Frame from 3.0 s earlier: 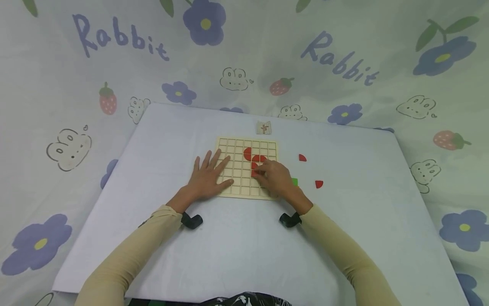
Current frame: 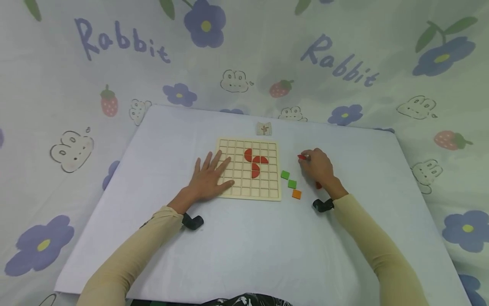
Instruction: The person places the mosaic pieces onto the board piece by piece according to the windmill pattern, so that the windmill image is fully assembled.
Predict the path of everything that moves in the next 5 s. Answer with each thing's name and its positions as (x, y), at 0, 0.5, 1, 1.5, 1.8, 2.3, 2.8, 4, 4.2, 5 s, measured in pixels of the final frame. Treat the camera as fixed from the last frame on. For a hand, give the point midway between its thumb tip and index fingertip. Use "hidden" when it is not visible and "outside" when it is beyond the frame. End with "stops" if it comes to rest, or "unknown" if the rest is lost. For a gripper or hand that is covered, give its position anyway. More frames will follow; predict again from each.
red quarter-circle piece: (303, 157) (307, 160) (299, 162) (266, 161) (252, 162) (246, 166) stops
red quarter-circle piece: (318, 185) (318, 185) (318, 185) (318, 185) (318, 185) (318, 185) (318, 185) (318, 185) (320, 184) (310, 170)
right hand: (298, 158) (302, 163) (293, 165) (262, 160) (249, 161) (244, 163) (242, 166) (311, 181) (317, 186) (300, 170)

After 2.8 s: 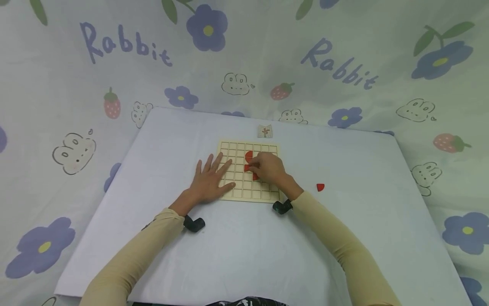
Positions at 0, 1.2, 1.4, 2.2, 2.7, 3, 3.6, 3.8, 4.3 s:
red quarter-circle piece: (320, 187) (320, 187) (321, 186) (312, 172) (290, 156) (273, 152) (245, 165) (240, 165) (239, 167)
right hand: (243, 168) (312, 183) (317, 188) (301, 172) (284, 155) (269, 151) (242, 165) (236, 164) (232, 165)

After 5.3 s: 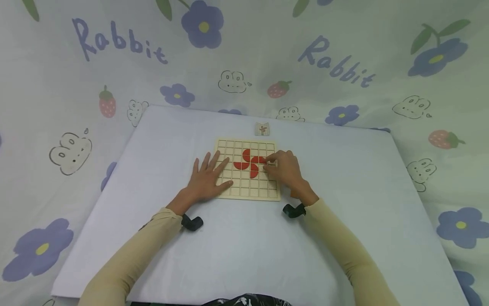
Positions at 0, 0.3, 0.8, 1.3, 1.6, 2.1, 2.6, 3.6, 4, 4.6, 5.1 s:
green square piece: hidden hidden (283, 175) (283, 173) (268, 174) (245, 176) stops
right hand: (260, 165) (275, 171) (282, 179) (281, 176) (264, 176) (241, 178) (240, 177) (265, 178) (284, 190) (290, 200) (283, 196)

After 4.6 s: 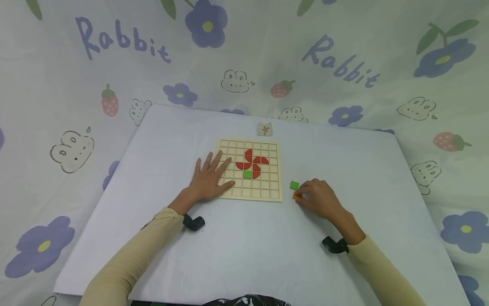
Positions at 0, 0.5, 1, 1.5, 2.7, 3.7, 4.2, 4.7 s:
orange square piece: (296, 196) (288, 192) (262, 186) (248, 183) stops
right hand: (292, 201) (285, 196) (258, 190) (243, 186) (242, 189) (283, 192) (291, 194) (290, 189)

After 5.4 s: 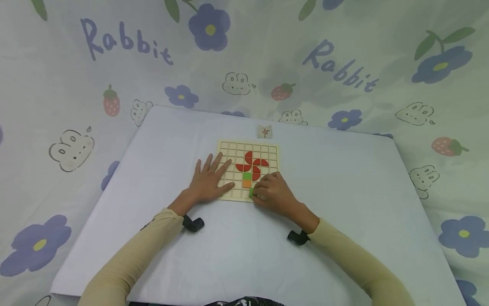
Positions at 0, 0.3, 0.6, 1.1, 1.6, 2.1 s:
right hand: (248, 196) (245, 199) (244, 197) (242, 195) (243, 199) (245, 186)

